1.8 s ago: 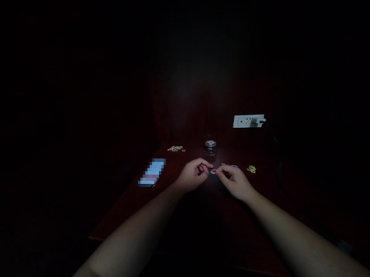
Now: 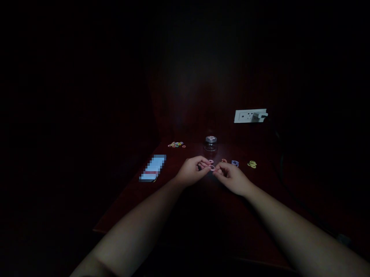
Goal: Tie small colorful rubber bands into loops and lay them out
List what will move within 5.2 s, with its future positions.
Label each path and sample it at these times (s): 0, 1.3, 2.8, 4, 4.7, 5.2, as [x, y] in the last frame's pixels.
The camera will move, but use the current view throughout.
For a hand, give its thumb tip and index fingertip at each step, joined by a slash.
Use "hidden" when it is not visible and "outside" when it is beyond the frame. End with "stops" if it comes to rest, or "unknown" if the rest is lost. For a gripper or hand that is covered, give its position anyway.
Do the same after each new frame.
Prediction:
pink rubber band: [212, 168] [217, 159] [214, 159] [219, 162] stops
left hand: [213, 169]/[211, 165] [214, 159]/[211, 158] [209, 161]/[210, 160] [216, 162]/[214, 160] [215, 164]/[220, 161] [217, 164]/[220, 161]
right hand: [213, 173]/[216, 176] [209, 189]/[214, 191] stops

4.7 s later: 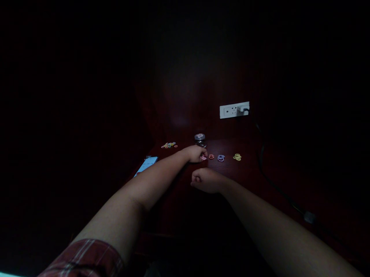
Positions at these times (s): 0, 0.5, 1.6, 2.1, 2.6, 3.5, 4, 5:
pink rubber band: [204, 158] [205, 157] [203, 159] [203, 159] [203, 159] [200, 158] [193, 158] [193, 158]
orange-red rubber band: [176, 146] [176, 146] [176, 146] [176, 147] [176, 148] [180, 151] [185, 154] [196, 161]
left hand: [201, 160]/[207, 157] [204, 160]/[207, 157] [155, 159]/[156, 159] unknown
right hand: [193, 184]/[195, 185] [193, 184]/[195, 186] [195, 183]/[197, 186] [195, 184]/[196, 186] [195, 183]/[194, 185] [206, 165]/[201, 157] [204, 160]/[200, 157] [197, 162]/[200, 165]

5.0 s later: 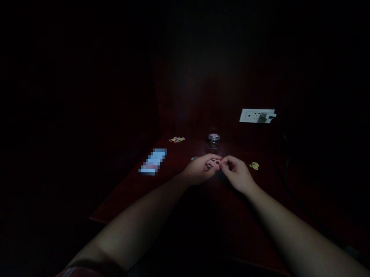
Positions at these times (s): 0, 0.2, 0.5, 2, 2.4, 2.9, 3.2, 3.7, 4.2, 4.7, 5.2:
left hand: [218, 169]/[222, 160] [218, 167]/[220, 158] [217, 166]/[219, 162] [217, 169]/[216, 168] stops

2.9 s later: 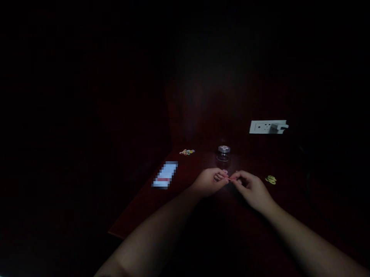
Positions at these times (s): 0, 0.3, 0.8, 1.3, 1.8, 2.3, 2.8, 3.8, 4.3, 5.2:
orange-red rubber band: [230, 178] [231, 178] [231, 178] [231, 178] [232, 177] [229, 179] [232, 180] [228, 179] [233, 181] [231, 189]
left hand: [230, 181]/[229, 178] [229, 181]/[228, 179] [231, 181]/[229, 179] [230, 182]/[228, 181] [230, 182]/[228, 181] [230, 183]/[227, 180] [232, 184]/[230, 182] [226, 173]/[226, 174] [229, 181]/[231, 182] [228, 190]/[229, 193]
right hand: [232, 179]/[231, 181] [231, 178]/[230, 178] [230, 179]/[229, 179] [231, 179]/[233, 181] [234, 176]/[236, 179] [232, 181]/[232, 180] [232, 181]/[232, 182] [230, 187]/[229, 188] [234, 183]/[235, 185] [234, 189]/[233, 191]

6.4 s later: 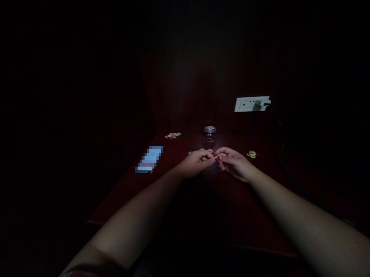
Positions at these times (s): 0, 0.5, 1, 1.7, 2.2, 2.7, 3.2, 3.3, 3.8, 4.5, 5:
left hand: [216, 162]/[215, 163] [214, 160]/[215, 162] [215, 159]/[214, 158] [213, 162]/[215, 153] [213, 159]/[213, 156] [214, 160]/[212, 157] [213, 158]/[212, 156] [213, 158]/[212, 157] [214, 159]/[212, 158] [214, 161]/[212, 160] [216, 161]/[211, 161]

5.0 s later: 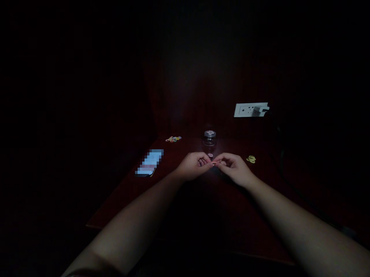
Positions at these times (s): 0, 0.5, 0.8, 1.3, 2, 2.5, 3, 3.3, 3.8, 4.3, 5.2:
right hand: [214, 164]/[214, 163] [214, 165]/[214, 165] [217, 161]/[217, 163] [214, 165]/[216, 166] [216, 164]/[218, 166] [217, 164]/[218, 166] [216, 163]/[220, 171] [216, 163]/[220, 171] [214, 166]/[215, 167] [214, 165]/[217, 168] [216, 164]/[218, 166]

